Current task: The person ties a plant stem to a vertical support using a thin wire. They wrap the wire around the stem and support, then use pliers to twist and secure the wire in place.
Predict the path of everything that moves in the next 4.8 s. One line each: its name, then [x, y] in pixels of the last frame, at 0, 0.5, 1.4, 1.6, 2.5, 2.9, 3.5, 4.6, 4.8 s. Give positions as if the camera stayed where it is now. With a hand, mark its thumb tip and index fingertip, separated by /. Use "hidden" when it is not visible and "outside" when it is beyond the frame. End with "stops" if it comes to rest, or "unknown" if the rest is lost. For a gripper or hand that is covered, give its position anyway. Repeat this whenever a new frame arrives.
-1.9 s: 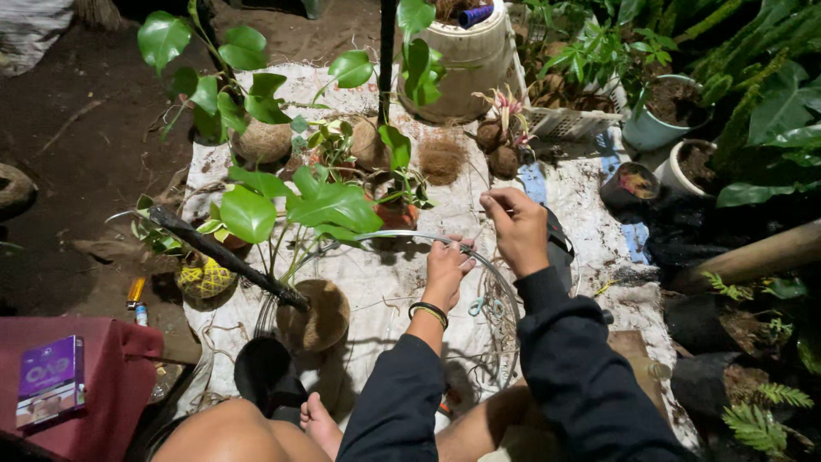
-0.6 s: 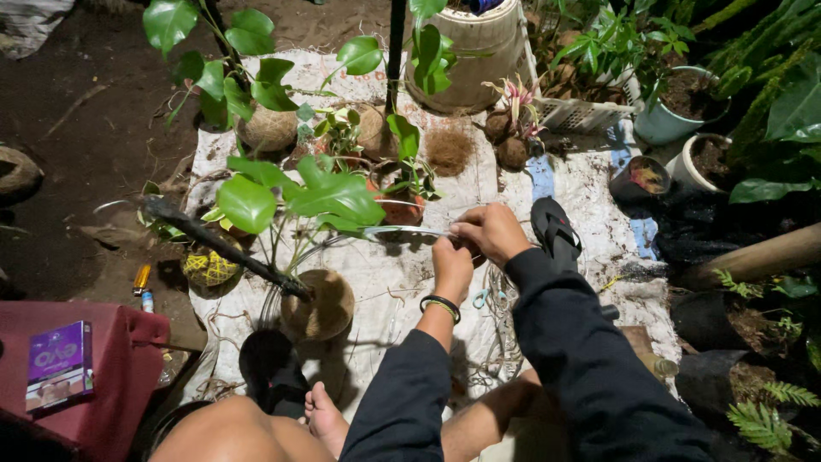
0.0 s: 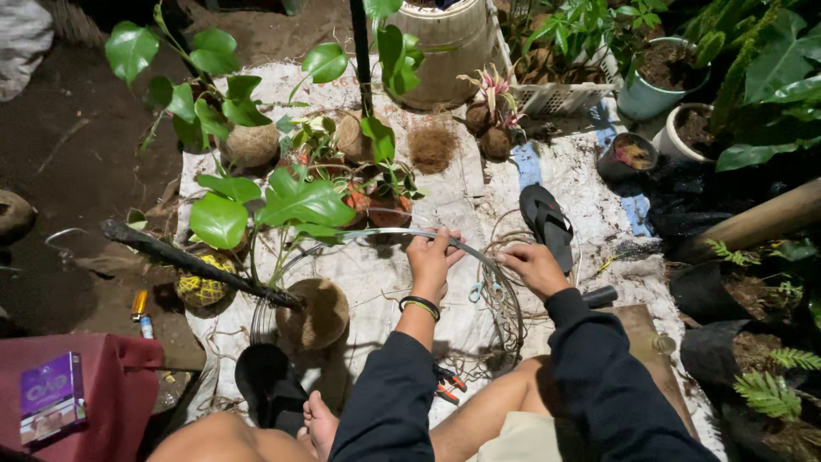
thin wire piece: [485, 252] [586, 304] [615, 352] [632, 346] [721, 312] [733, 311] [560, 287] [434, 280] [433, 273]
left hand: [443, 228]/[445, 230] [437, 227]/[444, 230] [429, 227]/[436, 234] [430, 227]/[436, 233] [422, 227]/[427, 227] [428, 226]/[429, 222] [557, 275]/[562, 261] [433, 278]/[435, 276] [431, 269]/[434, 268]
right hand: [499, 258]/[503, 260] [601, 308]/[601, 308] [622, 363]/[619, 370] [597, 334]/[603, 319] [688, 375]/[672, 367] [684, 381]/[668, 375] [570, 299]/[564, 294] [426, 358]/[435, 355] [426, 355]/[435, 355]

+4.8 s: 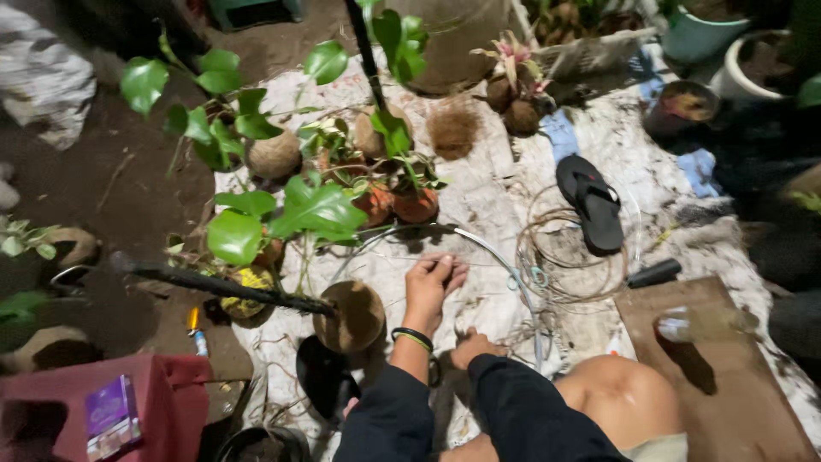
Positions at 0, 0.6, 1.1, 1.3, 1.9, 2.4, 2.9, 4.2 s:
thin wire piece: [452, 264] [448, 236] [448, 237] [447, 235] [456, 237] [481, 231] [495, 238] [404, 257]
orange and black pliers: hidden [527, 313] [543, 305] [531, 312] [542, 298] [543, 293] [489, 316] [425, 377]
left hand: [448, 260]/[452, 259] [461, 235]/[464, 234] [461, 235]/[464, 234] [461, 235]/[464, 232] [469, 235]/[472, 233] [487, 230]/[490, 228] [491, 190]/[490, 193] [98, 287]/[84, 274]
right hand: [460, 345]/[470, 345] [529, 328]/[530, 310] [534, 310]/[538, 294] [527, 324]/[528, 306] [530, 289]/[525, 291] [522, 286]/[526, 293] [475, 317]/[483, 330] [446, 297]/[436, 282]

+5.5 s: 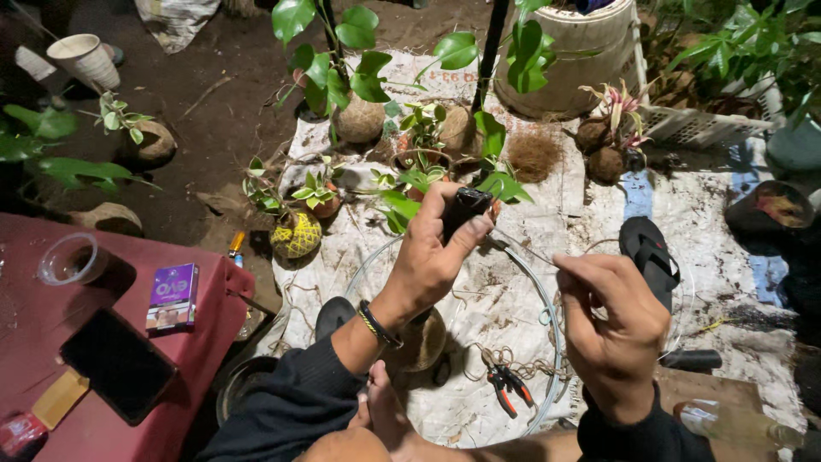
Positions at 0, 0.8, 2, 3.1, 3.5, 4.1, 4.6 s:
thin wire piece: [545, 258] [510, 235] [503, 228] [516, 218] [514, 216] [486, 226] [495, 220]
left hand: [484, 223]/[479, 209] [487, 219]/[484, 228] [475, 228]/[495, 227] [487, 233]/[485, 206] [488, 234]/[491, 208] [480, 201]/[488, 212] [478, 199]/[490, 214]
right hand: [567, 276]/[562, 254] [526, 246]/[526, 229] [505, 241]/[511, 228] [499, 248]/[499, 231] [500, 249]/[500, 230] [492, 257]/[488, 234] [492, 256]/[489, 228]

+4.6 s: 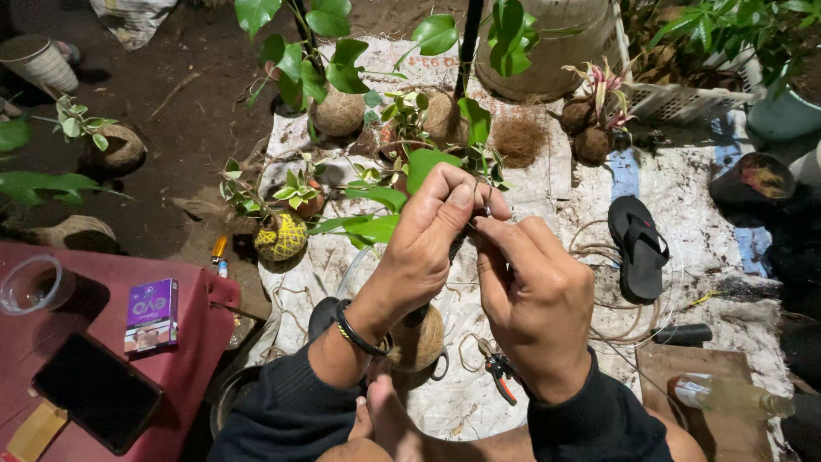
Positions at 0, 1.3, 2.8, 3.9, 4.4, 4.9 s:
thin wire piece: [486, 210] [475, 205] [479, 229] [457, 227] [461, 223] [478, 220]
left hand: [467, 189]/[480, 203] [463, 188]/[479, 202] [467, 206]/[484, 196] [441, 193]/[457, 223] [444, 197]/[468, 220] [461, 200]/[492, 220]
right hand: [485, 247]/[481, 219] [472, 225]/[470, 234] [485, 248]/[486, 252] [462, 262]/[457, 252] [467, 261]/[460, 264] [484, 258]/[480, 247]

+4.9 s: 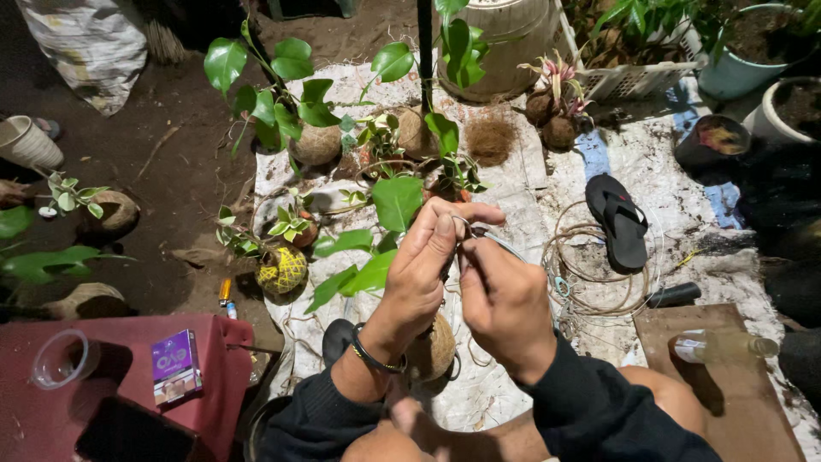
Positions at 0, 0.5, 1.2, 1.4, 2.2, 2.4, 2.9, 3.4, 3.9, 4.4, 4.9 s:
thin wire piece: [462, 228] [462, 227] [464, 233] [462, 234] [475, 248] [474, 250] [468, 251] [474, 249] [470, 251] [475, 241] [481, 245]
leafy plant in fibre ball with black support pole: [437, 272] [437, 273] [442, 278] [442, 280] [445, 284] [444, 288] [443, 287] [442, 287] [443, 286] stops
left hand: [444, 215]/[473, 227] [443, 215]/[472, 225] [443, 216]/[461, 236] [442, 219]/[467, 233] [466, 243]/[479, 242] [469, 243]/[482, 251] [463, 239]/[480, 246] [466, 243]/[488, 250] [461, 241]/[484, 245] [464, 238]/[485, 243] [470, 237]/[493, 237]
right hand: [473, 260]/[468, 250] [465, 255]/[462, 256] [463, 250]/[468, 262] [457, 247]/[455, 265] [483, 272]/[466, 270] [482, 275]/[472, 269] [479, 293]/[466, 273] [484, 270]/[485, 287] [472, 260]/[477, 275] [475, 259]/[468, 278] [488, 277]/[477, 265]

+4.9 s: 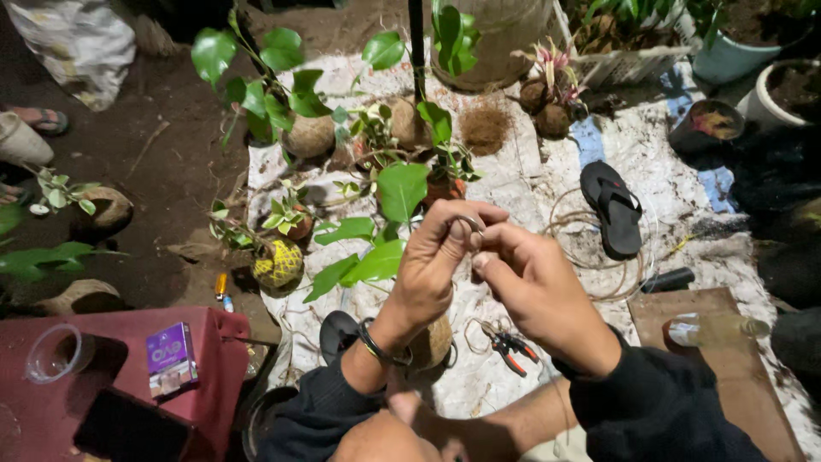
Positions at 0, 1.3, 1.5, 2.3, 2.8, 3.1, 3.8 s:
thin wire piece: [472, 231] [480, 225] [480, 226] [482, 237] [478, 248] [473, 253] [473, 253]
left hand: [461, 222]/[484, 223] [469, 238]/[477, 208] [470, 239]/[476, 212] [471, 242]/[474, 208] [472, 239]/[474, 212] [466, 240]/[475, 223] [465, 241]/[475, 231]
right hand: [479, 264]/[468, 252] [489, 250]/[491, 250] [481, 236]/[475, 247] [494, 263]/[469, 244] [496, 278]/[482, 271] [490, 282]/[478, 271] [499, 278]/[483, 266]

